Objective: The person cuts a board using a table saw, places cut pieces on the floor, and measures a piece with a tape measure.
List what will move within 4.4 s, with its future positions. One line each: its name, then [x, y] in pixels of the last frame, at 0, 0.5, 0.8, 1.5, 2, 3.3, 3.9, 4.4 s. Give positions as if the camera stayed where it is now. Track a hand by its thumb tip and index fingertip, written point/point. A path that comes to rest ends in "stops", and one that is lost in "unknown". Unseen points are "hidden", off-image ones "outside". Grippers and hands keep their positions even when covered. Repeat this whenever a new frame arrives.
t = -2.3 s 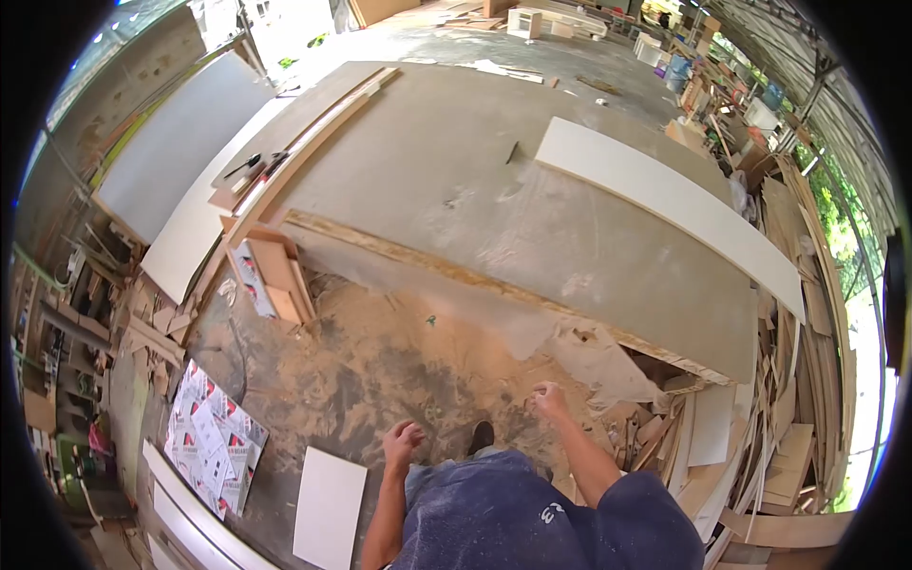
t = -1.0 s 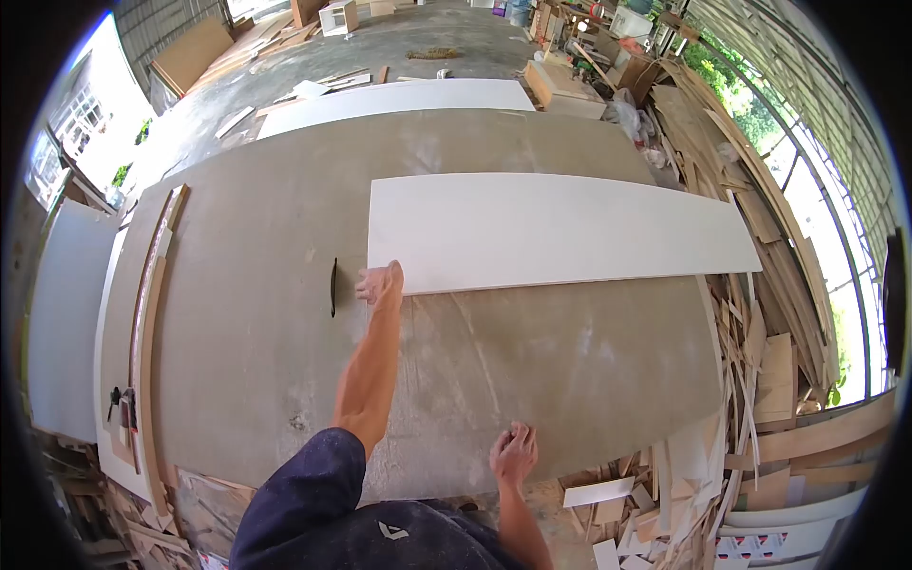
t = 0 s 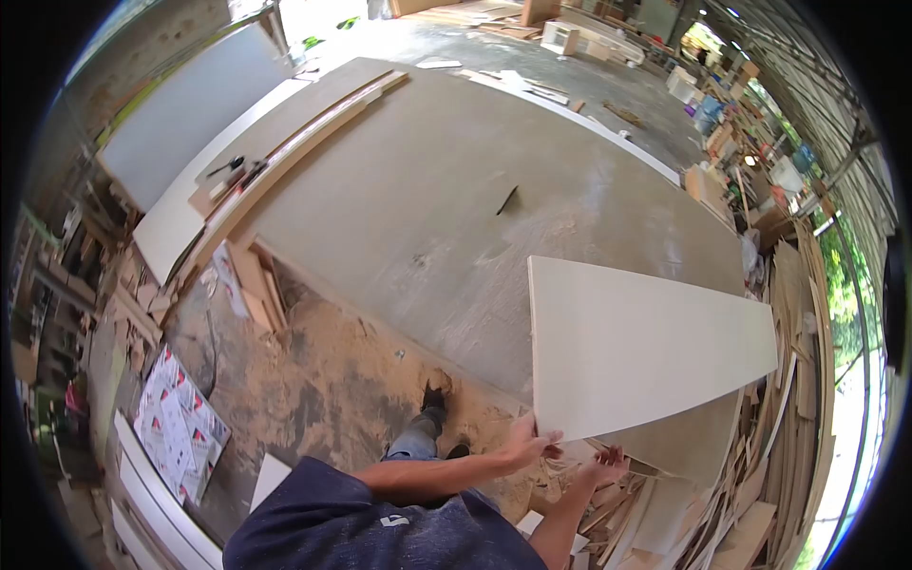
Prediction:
long white board: [648, 345] [504, 378] [375, 343] [321, 266] [340, 240] [352, 232] [219, 164] [281, 166]
left hand: [560, 429]/[558, 419] [360, 444]/[361, 439] [259, 374]/[261, 377] [232, 265]/[229, 266] [256, 245]/[244, 242] [259, 233]/[249, 233] [106, 262]/[115, 254] [314, 311]/[334, 294]
right hand: [629, 460]/[620, 451] [625, 475]/[608, 458] [573, 446]/[571, 431] [422, 372]/[424, 367] [416, 350]/[418, 348] [400, 324]/[400, 327] [386, 360]/[382, 362] [421, 370]/[434, 360]

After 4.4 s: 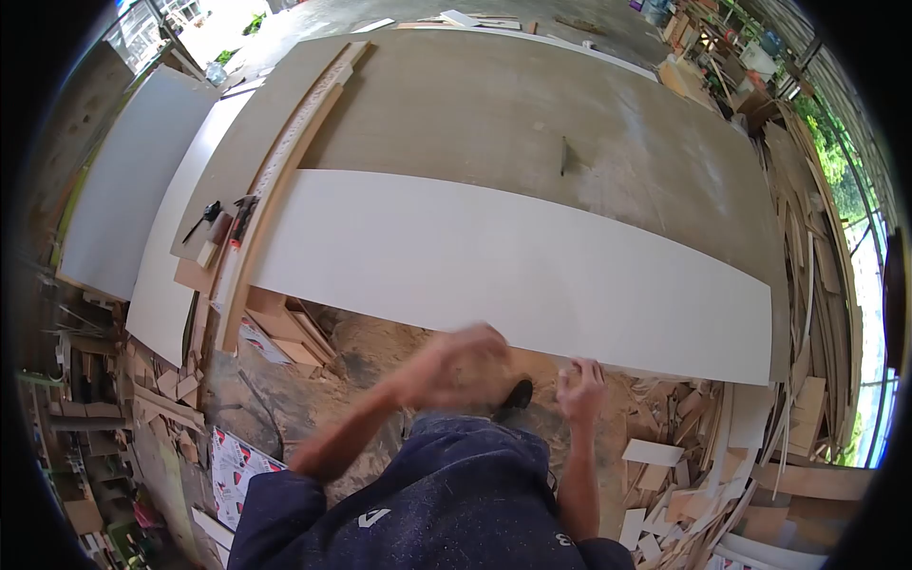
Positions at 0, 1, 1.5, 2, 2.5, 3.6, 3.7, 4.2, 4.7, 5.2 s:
long white board: [499, 264] [508, 177] [538, 159] [542, 152] [546, 163] [579, 179] [580, 181] [628, 114] [622, 117] [568, 160]
left hand: [490, 392]/[508, 363] [425, 333]/[448, 269] [423, 306]/[452, 243] [425, 290]/[451, 229] [419, 292]/[442, 227] [431, 286]/[455, 224] [430, 285]/[453, 224] unknown
right hand: [565, 375]/[575, 360] [625, 370]/[620, 320] [628, 344]/[622, 294] [628, 330]/[622, 279] [627, 328]/[623, 279] [625, 321]/[623, 273] [624, 320]/[622, 274] [624, 314]/[622, 266] [624, 303]/[621, 256] [624, 292]/[621, 246]

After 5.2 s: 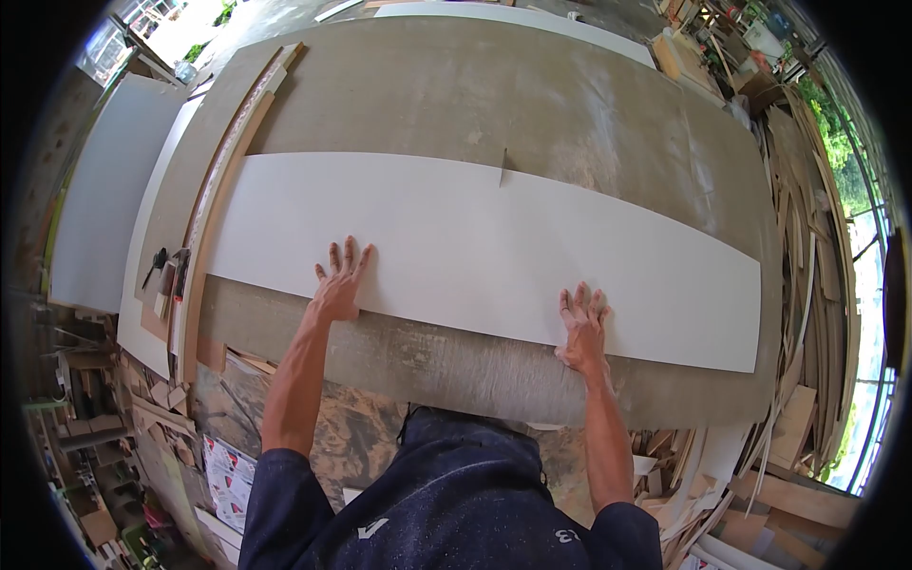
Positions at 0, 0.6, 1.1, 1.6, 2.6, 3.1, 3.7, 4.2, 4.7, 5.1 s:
long white board: [449, 242] [439, 224] [434, 211] [434, 199] [444, 174] [438, 162] [437, 150] [425, 140] [422, 133] [414, 124]
left hand: [345, 308]/[368, 245] [348, 291]/[372, 228] [352, 282]/[375, 217] [355, 269]/[380, 206] [360, 244]/[385, 184] [364, 233]/[389, 172] [367, 221]/[392, 162] [369, 212]/[395, 154] [371, 202]/[398, 147] [373, 195]/[399, 141]
right hand: [566, 347]/[566, 293] [569, 333]/[567, 274] [571, 319]/[569, 262] [574, 307]/[570, 251] [578, 284]/[572, 226] unknown

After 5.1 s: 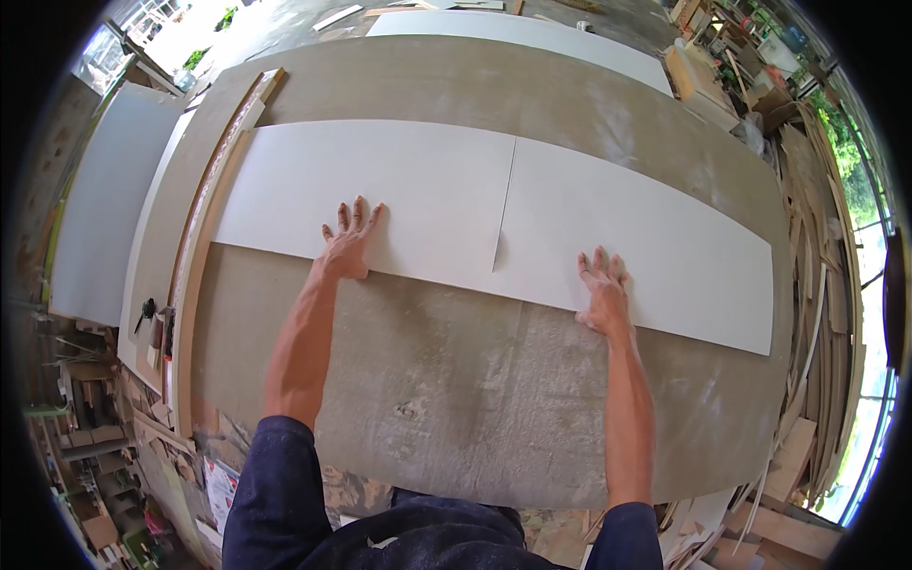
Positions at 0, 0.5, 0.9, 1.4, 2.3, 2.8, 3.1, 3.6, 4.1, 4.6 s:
long white board: [392, 197] [370, 186] [372, 176] [366, 170] [381, 145] [388, 130] [380, 119] stops
shorter white board piece: hidden [647, 235] [653, 225] [660, 222] [668, 225] [669, 238] [669, 292] [680, 417] [670, 418] [677, 441]
left hand: [352, 270]/[380, 205] [352, 259]/[383, 195] [360, 248]/[387, 185] [351, 237]/[385, 181] [330, 196]/[377, 156] [333, 189]/[366, 150] [294, 292]/[289, 255] [527, 466]/[546, 440] [561, 504]/[571, 479] [579, 549]/[578, 531]
right hand: [587, 317]/[582, 256] [588, 308]/[583, 246] [600, 297]/[597, 234] [624, 297]/[622, 234] [627, 297]/[621, 235] [629, 301]/[627, 247] [641, 376]/[638, 328] [633, 513]/[642, 495] [640, 519]/[629, 516] [667, 528]/[657, 529]

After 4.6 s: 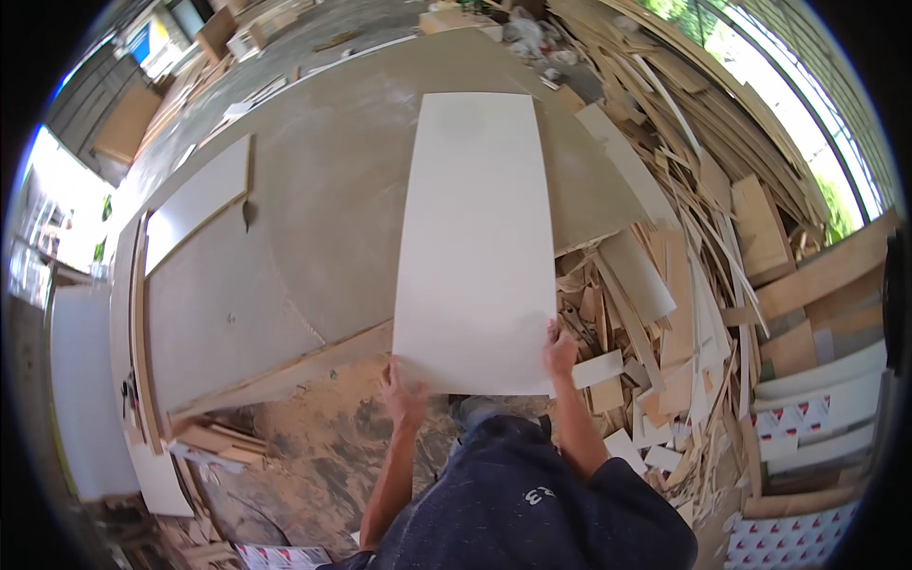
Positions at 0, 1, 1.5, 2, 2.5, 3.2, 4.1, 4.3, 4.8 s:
shorter white board piece: [476, 239] [479, 190] stops
black and yellow tape measure: [124, 388] [124, 388] [124, 388] [124, 388] [124, 392] [138, 414] [462, 490] [484, 445] [467, 257]
left hand: [425, 384]/[394, 356] [487, 345]/[480, 331] [335, 430]/[328, 425] [262, 502]/[265, 504] [198, 480]/[204, 484] [133, 428]/[137, 422] [262, 256]/[266, 267] [380, 233]/[382, 236] [425, 220]/[423, 199]
right hand: [550, 322]/[552, 336] [540, 248]/[538, 238] [318, 418]/[318, 414] [187, 434]/[188, 430] [130, 398]/[124, 387] [140, 415]/[137, 407] [454, 492]/[462, 482] [477, 445]/[488, 438] [454, 251]/[465, 255]

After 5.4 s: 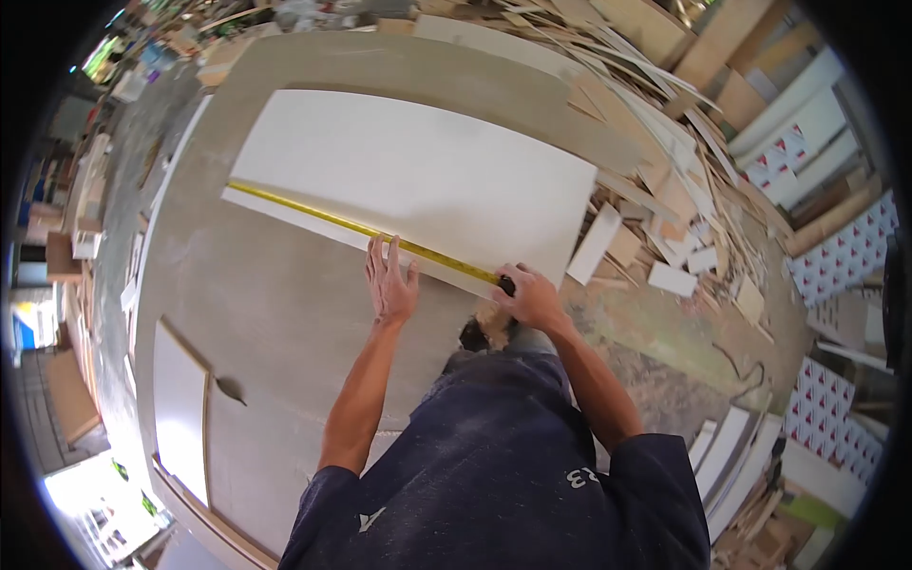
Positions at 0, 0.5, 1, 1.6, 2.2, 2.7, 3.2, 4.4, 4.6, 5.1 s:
shorter white board piece: [413, 178] [413, 178] [413, 178] [413, 178] [413, 178] [413, 178] [413, 178] [405, 188] [390, 178] [390, 178]
black and yellow tape measure: [507, 285] [590, 314] [587, 318] [569, 323] [482, 432] [431, 553] [427, 552] [446, 406] [445, 411] [405, 432]
left hand: [412, 263]/[393, 238] [430, 270]/[419, 243] [429, 269]/[417, 245] [400, 276]/[381, 274] [465, 443]/[469, 435] [419, 546]/[420, 538] [413, 555]/[417, 550] [426, 395]/[433, 391] [426, 402]/[433, 398] [400, 418]/[407, 416]
right hand: [496, 292]/[500, 276] [579, 319]/[584, 304] [576, 323]/[581, 309] [560, 322]/[555, 309] [483, 441]/[475, 426] [434, 561]/[417, 553] [417, 471]/[416, 460] [568, 117]/[560, 122] [531, 114]/[535, 125] [516, 121]/[531, 112]

